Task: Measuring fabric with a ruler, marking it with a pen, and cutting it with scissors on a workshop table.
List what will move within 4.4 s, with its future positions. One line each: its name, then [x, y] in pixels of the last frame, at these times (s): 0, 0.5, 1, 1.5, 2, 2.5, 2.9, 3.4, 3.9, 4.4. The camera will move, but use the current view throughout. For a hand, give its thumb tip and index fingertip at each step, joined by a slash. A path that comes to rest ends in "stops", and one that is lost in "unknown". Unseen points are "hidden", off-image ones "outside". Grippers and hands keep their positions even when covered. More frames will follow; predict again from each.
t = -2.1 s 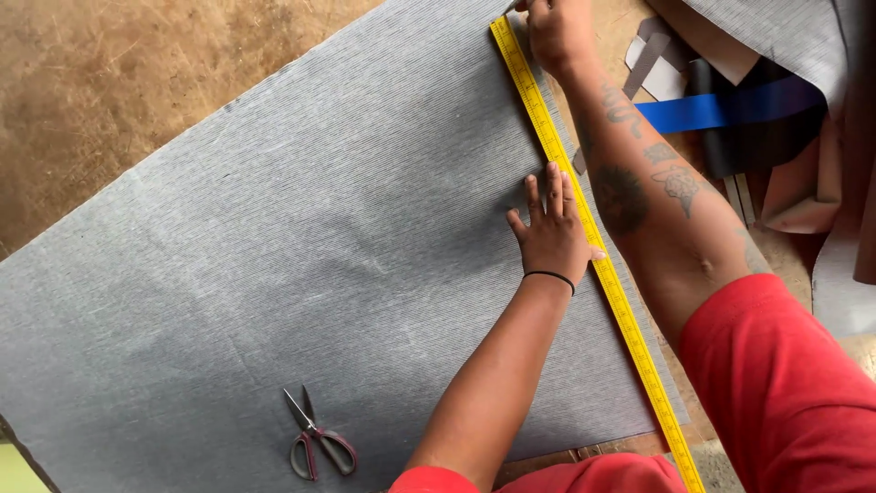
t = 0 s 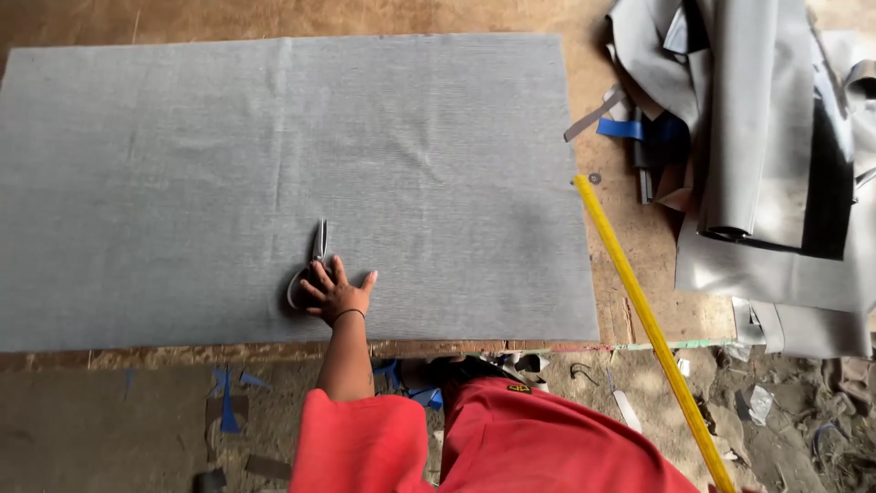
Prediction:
long yellow ruler: hidden hidden [553, 314] [466, 242] [435, 241] [465, 218] [481, 168] [492, 165] [492, 159] [475, 156]
silver pen: hidden hidden [633, 402] [548, 282] [525, 280] [521, 217] [501, 165] [604, 176] [601, 166] [606, 163]
maroon-handled scissors: [318, 263] [301, 331] [259, 318] [181, 262] [164, 289] [166, 312] stops
gray fabric sheet: [294, 192] [299, 235] [305, 243] [300, 224] [292, 251] [305, 250] stops
left hand: [373, 272]/[335, 257] [359, 332]/[318, 320] [301, 311]/[272, 308] [217, 250]/[190, 254] [193, 281]/[174, 279] [243, 265]/[211, 263] [374, 165]/[336, 160] [370, 155]/[336, 153] stops

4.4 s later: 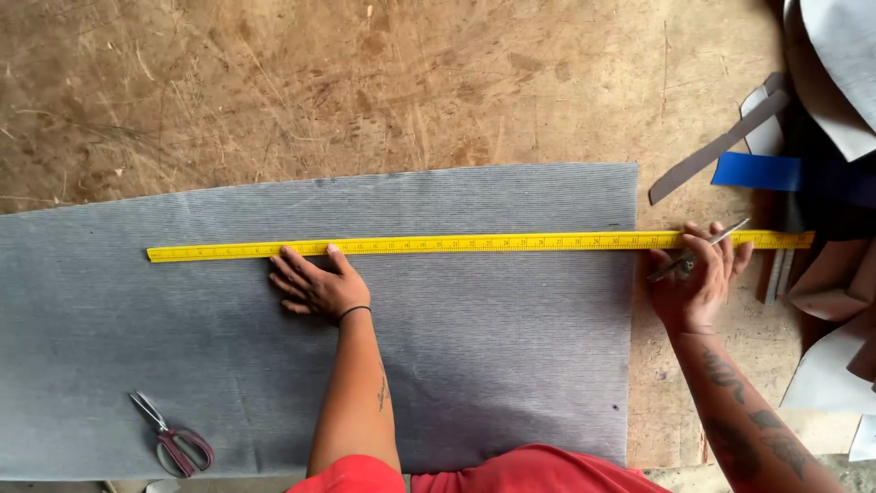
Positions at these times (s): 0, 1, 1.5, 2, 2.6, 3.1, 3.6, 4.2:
long yellow ruler: [482, 244] [472, 242] [432, 243] [434, 243] [444, 244] [430, 248] [446, 246] [442, 251]
silver pen: [698, 251] [553, 259] [274, 222] [442, 232] [624, 230] [293, 230] [514, 231] [631, 263]
right hand: [657, 247]/[686, 243] [525, 236]/[512, 228] [266, 236]/[258, 226] [433, 237]/[425, 229] [606, 233]/[608, 227] [279, 242]/[270, 234] [496, 235]/[488, 231] [612, 274]/[616, 253]

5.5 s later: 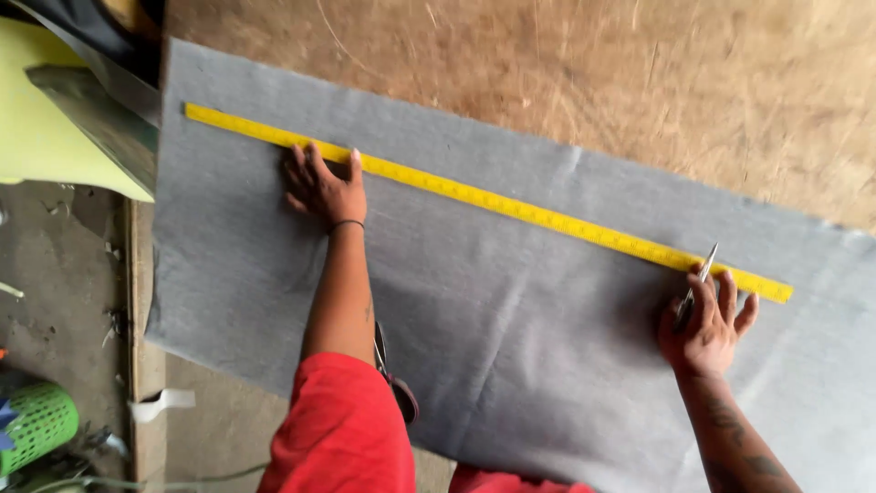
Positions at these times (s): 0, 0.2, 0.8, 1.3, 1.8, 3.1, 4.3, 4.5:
long yellow ruler: [486, 199] [483, 196] [475, 190] [483, 192] [456, 189] [447, 191] [438, 184] [449, 191]
silver pen: [697, 283] [697, 283] [696, 281] [698, 282] [739, 271] [383, 146] [517, 190] [390, 145]
right hand: [681, 305]/[693, 278] [680, 298]/[691, 277] [672, 295]/[692, 269] [670, 298]/[693, 271] [719, 264]/[719, 268] [367, 152]/[370, 149] [495, 190]/[500, 187] [369, 151]/[377, 150]

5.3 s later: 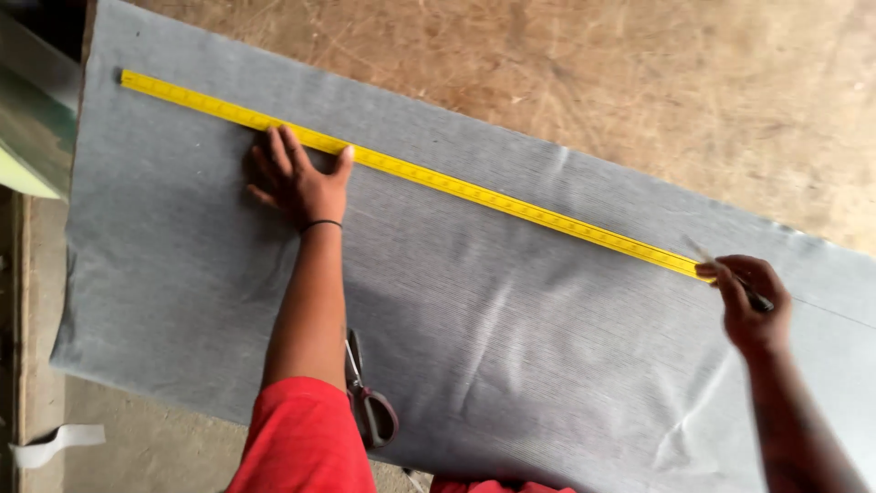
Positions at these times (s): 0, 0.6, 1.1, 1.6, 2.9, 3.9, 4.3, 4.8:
long yellow ruler: [435, 179] [436, 179] [493, 228] [325, 165] [327, 156] [328, 157] [312, 153] [312, 152]
silver pen: [728, 274] [699, 274] [713, 330] [555, 256] [564, 249] [369, 157] [382, 162] [330, 147]
left hand: [349, 150]/[281, 129] [346, 146]/[278, 127] [385, 190]/[317, 167] [184, 114]/[129, 96] [186, 111]/[137, 97] [193, 111]/[143, 96] [189, 111]/[137, 97] [221, 123]/[140, 96]
right hand: [721, 267]/[719, 266] [686, 279]/[695, 263] [707, 321]/[714, 306] [537, 266]/[541, 243] [537, 257]/[550, 231] [359, 150]/[357, 145] [375, 160]/[375, 158] [322, 147]/[316, 136]

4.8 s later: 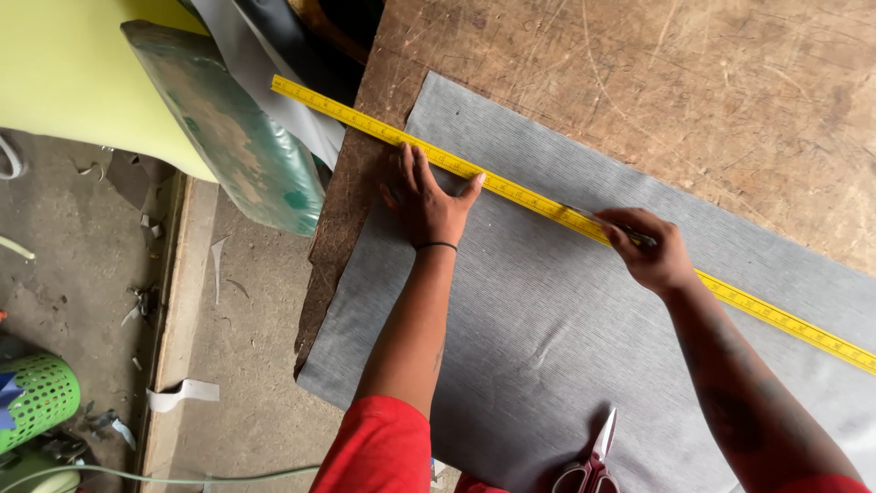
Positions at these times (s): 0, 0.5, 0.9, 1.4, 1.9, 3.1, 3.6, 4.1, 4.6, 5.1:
long yellow ruler: [575, 220] [550, 206] [558, 210] [555, 212] [542, 213] [797, 416] outside outside outside outside
silver pen: [612, 226] [459, 153] [536, 181] [657, 247] [439, 138] outside outside outside outside outside
left hand: [481, 179]/[417, 148] [479, 179]/[413, 151] [481, 180]/[415, 148] [484, 177]/[413, 150] [478, 183]/[412, 152] [657, 405]/[629, 391] [803, 316]/[808, 298] outside [603, 377]/[591, 362] [552, 434]/[525, 414]
right hand: [602, 224]/[596, 211] [444, 160]/[434, 145] [514, 186]/[508, 176] [637, 248]/[626, 235] [421, 147]/[413, 137] outside unknown

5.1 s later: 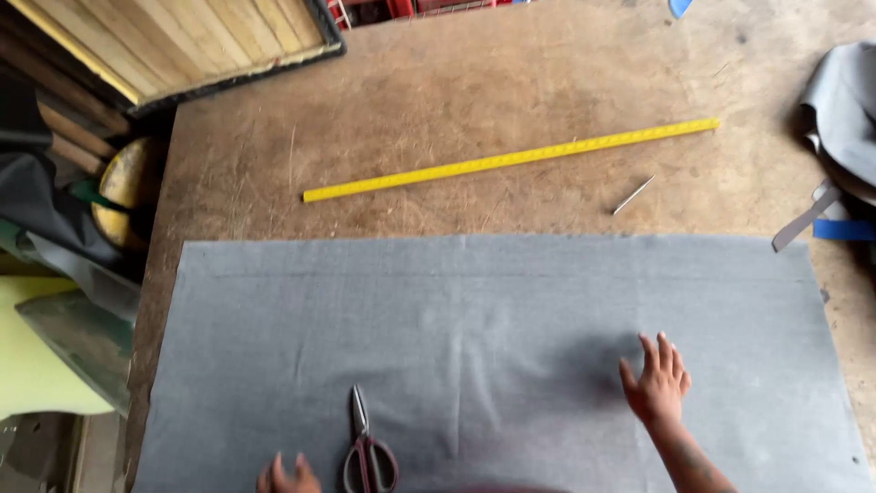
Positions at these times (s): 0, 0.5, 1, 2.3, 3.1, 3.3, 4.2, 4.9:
maroon-handled scissors: [365, 441] [365, 441] [254, 367] outside [821, 490] outside [812, 348] [803, 347]
gray fabric sheet: [493, 377] [481, 370] [428, 349] [483, 377] [602, 391] stops
left hand: [309, 416]/[283, 408] [276, 361]/[247, 353] [284, 385]/[238, 372] outside outside outside/[822, 463] [815, 449]/[746, 438] [811, 447]/[743, 436]
right hand: [620, 361]/[641, 333] [535, 416]/[568, 386] [463, 405]/[483, 369] [651, 469]/[654, 420] outside outside [863, 372]/[837, 363] [849, 368]/[830, 361]

